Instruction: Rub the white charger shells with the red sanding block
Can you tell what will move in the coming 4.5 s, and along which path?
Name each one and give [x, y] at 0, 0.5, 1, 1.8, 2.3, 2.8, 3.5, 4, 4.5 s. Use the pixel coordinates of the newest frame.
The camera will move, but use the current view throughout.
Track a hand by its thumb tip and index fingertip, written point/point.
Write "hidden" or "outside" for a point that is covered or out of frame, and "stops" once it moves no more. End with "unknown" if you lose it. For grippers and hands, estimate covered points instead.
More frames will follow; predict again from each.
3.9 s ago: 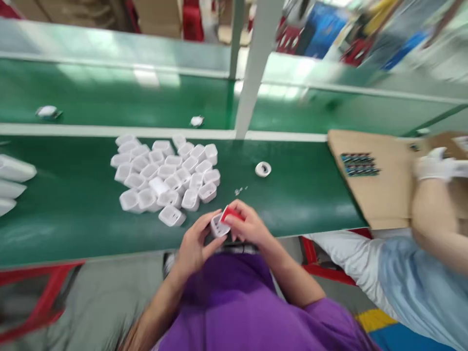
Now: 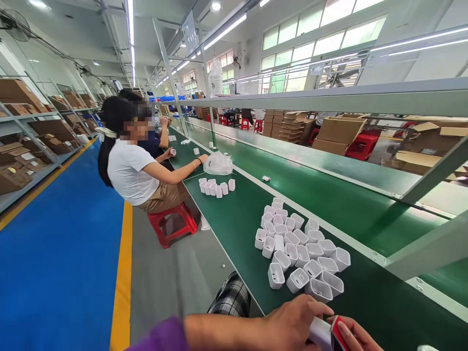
red sanding block: hidden [355, 333] [354, 341] [355, 331] [353, 327] [354, 333] outside outside outside
white charger shell: [321, 333] [305, 308] [287, 286] [256, 226] [230, 186] stops
white charger shell: [260, 238] [260, 238] [260, 238] [260, 238] [260, 238] [247, 225] outside outside outside
left hand: outside/[333, 314] [322, 336]/[308, 297] [302, 305]/[294, 280] [261, 230]/[255, 219] [236, 193]/[233, 184] [252, 234]/[249, 220] outside/[331, 343] outside outside

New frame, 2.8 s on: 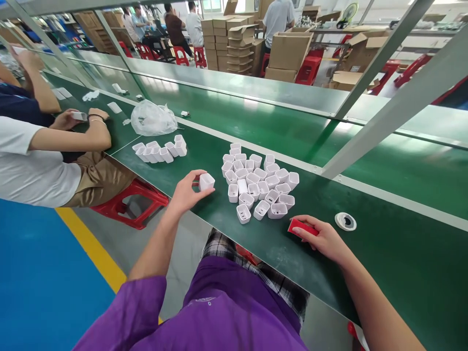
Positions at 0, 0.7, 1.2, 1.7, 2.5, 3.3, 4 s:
red sanding block: [302, 229] [310, 266] [290, 250] [297, 249] [310, 258] [308, 249] [304, 263]
white charger shell: [206, 182] [282, 251] [281, 257] [285, 256] [286, 251] [285, 266] [281, 259]
left hand: [214, 189]/[208, 177] [284, 261]/[288, 242] [282, 260]/[286, 247] [284, 259]/[287, 247] [284, 258]/[291, 244] [290, 266]/[288, 261] [289, 261]/[290, 254]
right hand: [291, 226]/[290, 224] [302, 255]/[296, 249] [277, 245]/[280, 240] [286, 236]/[291, 235] [311, 246]/[304, 248] [304, 237]/[303, 248] [292, 249]/[298, 253]

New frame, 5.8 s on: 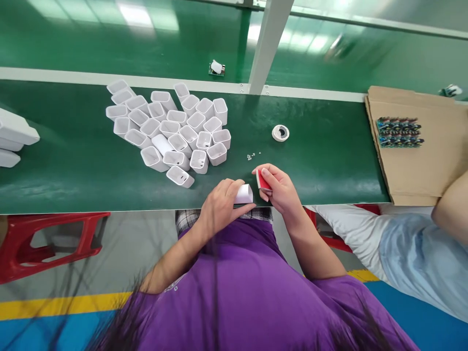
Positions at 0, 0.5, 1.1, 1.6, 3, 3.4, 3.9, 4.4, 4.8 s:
red sanding block: [263, 181] [257, 190] [259, 180] [255, 183] [255, 185] [256, 179] [264, 175] [260, 178] [255, 181]
white charger shell: [244, 194] [242, 195] [245, 191] [244, 192] [245, 194] [246, 191] [240, 192] [235, 191] [228, 190]
left hand: [249, 199]/[245, 185] [251, 194]/[246, 188] [254, 195]/[245, 188] [253, 193]/[245, 188] [253, 195]/[245, 189] [254, 195]/[246, 188] [249, 194]/[241, 186] [245, 194]/[235, 183] [231, 195]/[231, 186]
right hand: [258, 168]/[256, 176] [245, 185]/[254, 194] [259, 176]/[258, 181] [249, 181]/[259, 191] [252, 175]/[258, 186] [253, 172]/[258, 183] [264, 165]/[264, 177] [262, 172]/[260, 181] [256, 170]/[255, 184]

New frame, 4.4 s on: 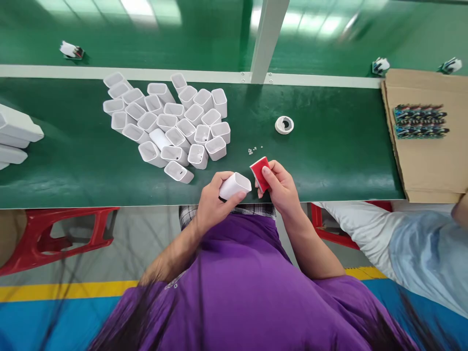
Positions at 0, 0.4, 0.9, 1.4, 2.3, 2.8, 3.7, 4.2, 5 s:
red sanding block: [261, 174] [255, 176] [247, 181] [242, 189] [251, 184] [243, 194] [254, 174] [251, 174] [250, 172]
white charger shell: [235, 186] [228, 186] [225, 189] [222, 191] [226, 189] [230, 186] [126, 172] [2, 139] [15, 143]
white charger shell: [114, 79] [114, 79] [114, 79] [114, 79] [114, 79] [114, 79] [114, 79] [114, 79] [63, 55]
left hand: [245, 190]/[235, 179] [230, 191]/[230, 181] [236, 202]/[223, 181] [237, 204]/[231, 188] [236, 194]/[223, 180] [239, 188]/[239, 174] [121, 175]/[109, 164] [20, 135]/outside [71, 56]/[64, 44]
right hand: [262, 166]/[261, 176] [256, 165]/[255, 179] [248, 172]/[247, 183] [237, 184]/[241, 185] [249, 178]/[249, 177] [233, 192]/[234, 189] [245, 168]/[248, 168] [241, 167]/[245, 168] [245, 165]/[244, 165]

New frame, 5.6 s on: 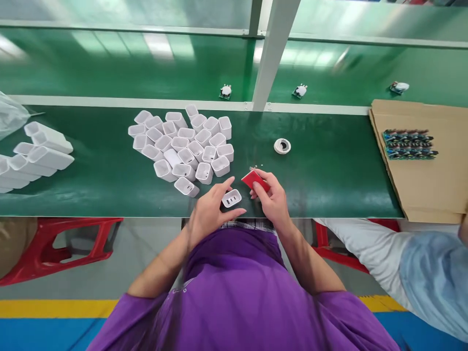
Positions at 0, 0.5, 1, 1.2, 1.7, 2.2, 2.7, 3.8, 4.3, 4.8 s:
red sanding block: [255, 181] [254, 196] [243, 182] [250, 194] [254, 189] [251, 203] [259, 187] [253, 190] stops
white charger shell: [232, 199] [233, 198] [236, 200] [235, 201] [240, 204] [233, 207] [229, 205] [195, 208] [208, 214] [221, 211]
left hand: [243, 204]/[236, 178] [242, 201]/[240, 189] [240, 202]/[241, 192] [240, 202]/[241, 193] [246, 207]/[242, 197] [239, 204]/[237, 195] [240, 207]/[235, 193] [187, 216]/[206, 200] [216, 236]/[215, 214] [231, 225]/[233, 200]
right hand: [253, 180]/[250, 170] [242, 194]/[245, 193] [236, 176]/[239, 179] [235, 188]/[239, 189] [243, 184]/[248, 185] [240, 199]/[242, 199] [248, 180]/[251, 180] [245, 184]/[245, 183] stops

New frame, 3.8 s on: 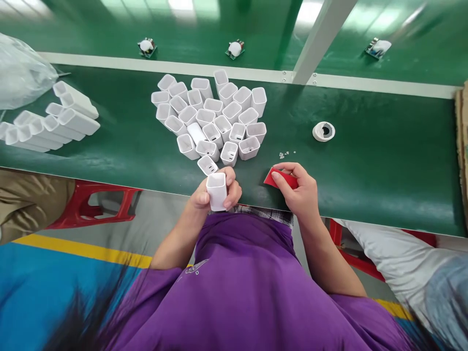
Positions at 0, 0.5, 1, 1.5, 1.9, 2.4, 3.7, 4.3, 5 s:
red sanding block: [281, 179] [280, 179] [281, 180] [281, 180] [283, 186] [283, 187] [281, 189] [280, 181] [275, 197]
white charger shell: [217, 191] [230, 200] [244, 197] [253, 197] [253, 195] [252, 193] [256, 197] [254, 198] [251, 195]
left hand: [211, 199]/[228, 183] [239, 225]/[237, 200] [255, 215]/[258, 188] [264, 208]/[261, 188] [263, 210]/[258, 191] [264, 209]/[258, 187] [264, 205]/[263, 194] [264, 206]/[261, 195] [262, 206]/[259, 192]
right hand: [273, 172]/[272, 170] [272, 172]/[271, 170] [272, 174]/[271, 171] [275, 174]/[272, 170] [275, 179]/[273, 177] [277, 180]/[274, 178] [262, 179]/[278, 180] [264, 174]/[283, 178] [265, 188]/[282, 185]

